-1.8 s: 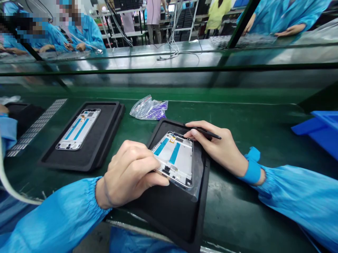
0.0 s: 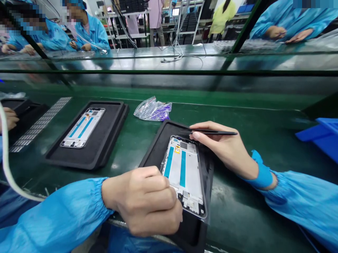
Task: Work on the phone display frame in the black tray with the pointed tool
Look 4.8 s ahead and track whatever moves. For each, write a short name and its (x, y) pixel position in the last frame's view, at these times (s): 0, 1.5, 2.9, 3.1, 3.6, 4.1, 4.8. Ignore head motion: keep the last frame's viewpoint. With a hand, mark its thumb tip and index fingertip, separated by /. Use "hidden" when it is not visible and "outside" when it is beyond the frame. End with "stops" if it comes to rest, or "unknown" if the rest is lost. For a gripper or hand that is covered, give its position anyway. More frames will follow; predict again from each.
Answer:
phone display frame with blue strips: (184, 173) (181, 174) (181, 175) (181, 175) (183, 174) (182, 162) (181, 163)
black pointed tool: (212, 132) (204, 129) (203, 133) (202, 134) (213, 130) (216, 128) (208, 127)
left hand: (177, 208)/(176, 210) (179, 210)/(176, 210) (180, 216)/(176, 214) (180, 214)/(175, 213) (180, 210)/(175, 212) (174, 186)/(167, 187) (182, 191)/(169, 182)
right hand: (193, 132)/(191, 129) (190, 131)/(190, 136) (190, 134)/(188, 135) (190, 134)/(186, 135) (195, 129)/(193, 130) (199, 126)/(196, 125) (194, 127)/(190, 126)

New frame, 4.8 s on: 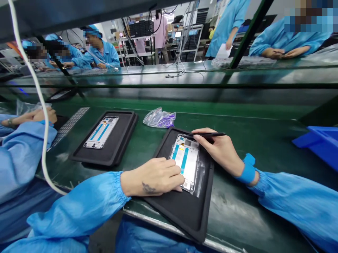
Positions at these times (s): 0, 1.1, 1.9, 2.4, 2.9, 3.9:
black pointed tool: (207, 134) (208, 128) (207, 127) (206, 126) (205, 123) (201, 126)
left hand: (186, 189)/(174, 182) (180, 182)/(176, 171) (186, 168)/(185, 145) (186, 179)/(185, 157) outside/(174, 252) outside/(188, 252)

